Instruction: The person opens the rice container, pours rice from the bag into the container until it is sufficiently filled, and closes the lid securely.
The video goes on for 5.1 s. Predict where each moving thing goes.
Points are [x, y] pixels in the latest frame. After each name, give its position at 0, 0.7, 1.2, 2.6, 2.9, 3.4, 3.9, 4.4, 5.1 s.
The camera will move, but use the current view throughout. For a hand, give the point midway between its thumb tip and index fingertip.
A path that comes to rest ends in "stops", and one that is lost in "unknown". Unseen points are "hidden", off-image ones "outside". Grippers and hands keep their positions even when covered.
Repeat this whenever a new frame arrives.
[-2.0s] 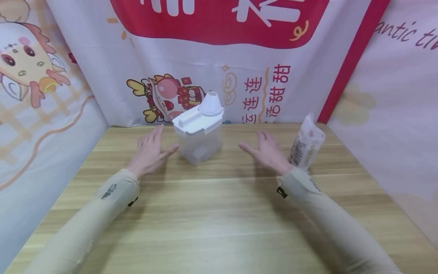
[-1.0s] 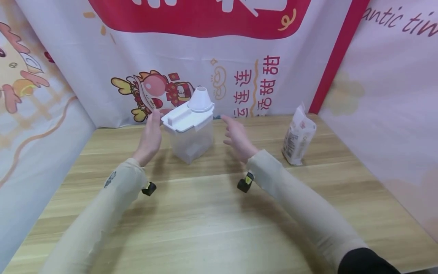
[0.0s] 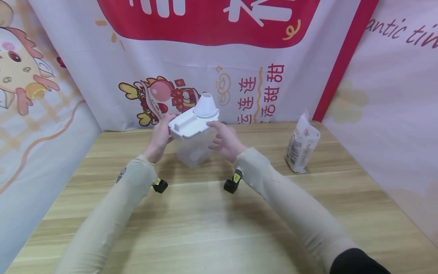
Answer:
clear plastic rice container with white lid: [195, 137] [200, 138] [203, 139] [210, 144] [210, 146] [212, 149] [214, 155] stops
left hand: [170, 114] [178, 121] [182, 122] [190, 132] [191, 135] [193, 140] [194, 146] stops
right hand: [212, 124] [207, 129] [211, 129] [219, 134] [220, 135] [221, 140] [223, 147] stops

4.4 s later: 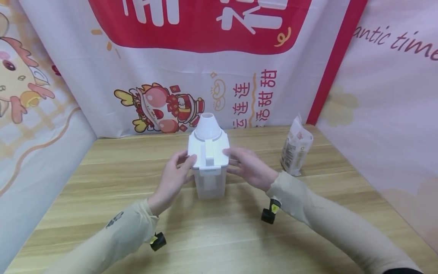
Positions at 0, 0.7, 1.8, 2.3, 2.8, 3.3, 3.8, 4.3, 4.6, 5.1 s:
right hand: [219, 153] [219, 153] [224, 145] [220, 150] [217, 153] [214, 159] stops

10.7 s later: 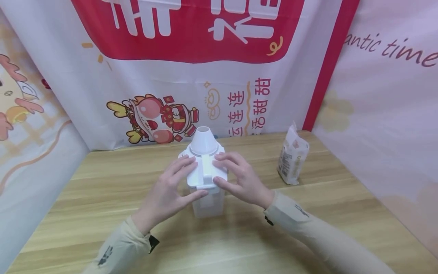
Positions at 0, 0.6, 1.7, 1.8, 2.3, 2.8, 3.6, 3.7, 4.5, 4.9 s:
right hand: [210, 171] [208, 172] [227, 159] [228, 161] [223, 162] [222, 163] stops

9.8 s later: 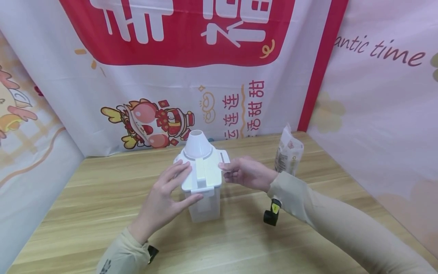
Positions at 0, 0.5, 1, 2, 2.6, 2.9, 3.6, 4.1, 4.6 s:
left hand: [193, 183] [192, 183] [192, 183] [190, 177] [195, 170] [197, 171] [196, 174] [192, 173] [180, 168]
right hand: [216, 168] [216, 168] [216, 168] [219, 161] [206, 146] [204, 148] [209, 149] [214, 152] [218, 155]

